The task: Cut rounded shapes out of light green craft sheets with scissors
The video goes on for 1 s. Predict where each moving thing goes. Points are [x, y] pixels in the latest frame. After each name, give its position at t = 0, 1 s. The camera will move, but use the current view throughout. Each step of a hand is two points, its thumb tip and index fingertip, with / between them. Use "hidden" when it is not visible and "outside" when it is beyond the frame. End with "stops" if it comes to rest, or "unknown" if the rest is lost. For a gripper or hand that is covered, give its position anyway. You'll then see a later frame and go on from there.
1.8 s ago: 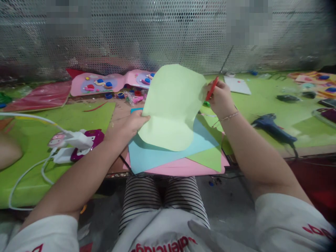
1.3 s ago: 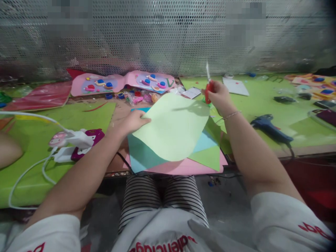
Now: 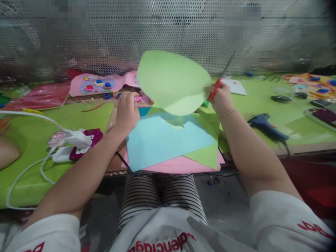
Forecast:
left hand: [135, 103]/[140, 96] [153, 127]/[145, 121]

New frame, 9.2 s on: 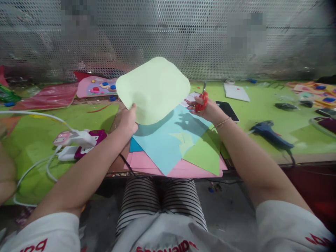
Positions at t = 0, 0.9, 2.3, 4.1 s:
light green rounded craft sheet: [153, 90] [151, 105] [171, 111] [171, 115]
red-handled scissors: [203, 97] [169, 123] [196, 93] [204, 87]
left hand: [138, 102]/[138, 99] [154, 118]/[159, 107] [161, 113]/[163, 120] [161, 117]/[157, 124]
right hand: [192, 98]/[194, 100] [173, 123]/[169, 121] [178, 106]/[186, 101] [187, 97]/[193, 95]

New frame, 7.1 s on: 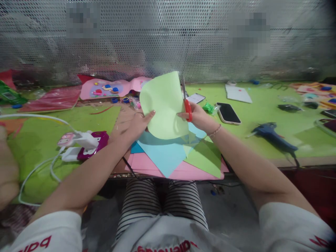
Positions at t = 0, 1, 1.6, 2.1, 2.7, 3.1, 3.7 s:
light green rounded craft sheet: [164, 106] [172, 128] [168, 115] [163, 105] [156, 98] [154, 96] [172, 115]
red-handled scissors: [186, 100] [210, 89] [197, 95] [190, 100] [185, 104] [189, 103] [197, 97]
right hand: [175, 115]/[182, 110] [189, 95]/[200, 97] [181, 106]/[189, 102] [177, 112]/[185, 108] [177, 118]/[185, 113] [179, 119]/[185, 113] [182, 108]/[191, 105]

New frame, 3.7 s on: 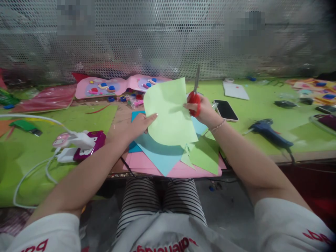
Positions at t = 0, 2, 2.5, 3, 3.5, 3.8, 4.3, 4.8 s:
light green rounded craft sheet: [170, 113] [162, 99] [162, 98] [168, 118] [165, 111] [167, 120] [168, 111] [176, 112]
red-handled scissors: [195, 94] [189, 98] [194, 93] [200, 90] [202, 89] [197, 96] [202, 91] [204, 91]
left hand: [163, 116]/[153, 128] [158, 117]/[156, 114] [157, 119]/[154, 120] [158, 122]/[157, 121] [146, 110]/[146, 111] [149, 111]/[147, 106] [145, 106]/[148, 100] [158, 122]/[161, 125]
right hand: [180, 106]/[188, 103] [177, 110]/[186, 108] [181, 105]/[187, 102] [185, 102]/[193, 99] [188, 100]/[194, 97] [187, 108]/[191, 103] [189, 104]/[196, 99] [191, 100]/[196, 97]

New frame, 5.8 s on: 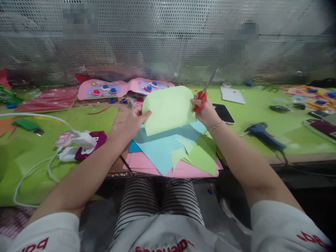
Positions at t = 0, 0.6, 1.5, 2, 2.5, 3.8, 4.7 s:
light green rounded craft sheet: [169, 110] [157, 99] [167, 126] [144, 97] [141, 100] [140, 92] [140, 90]
red-handled scissors: [204, 93] [197, 95] [196, 95] [186, 106] [189, 108] stops
left hand: [153, 110]/[151, 111] [143, 104]/[140, 102] [157, 118]/[155, 119] [132, 105]/[129, 101] [132, 105]/[131, 101] [128, 101]/[128, 101] [129, 98]/[129, 98]
right hand: [190, 100]/[197, 98] [183, 105]/[190, 101] [181, 103]/[187, 101] [186, 104]/[187, 116] [186, 111]/[193, 111] [194, 106]/[193, 122] [194, 105]/[193, 122]

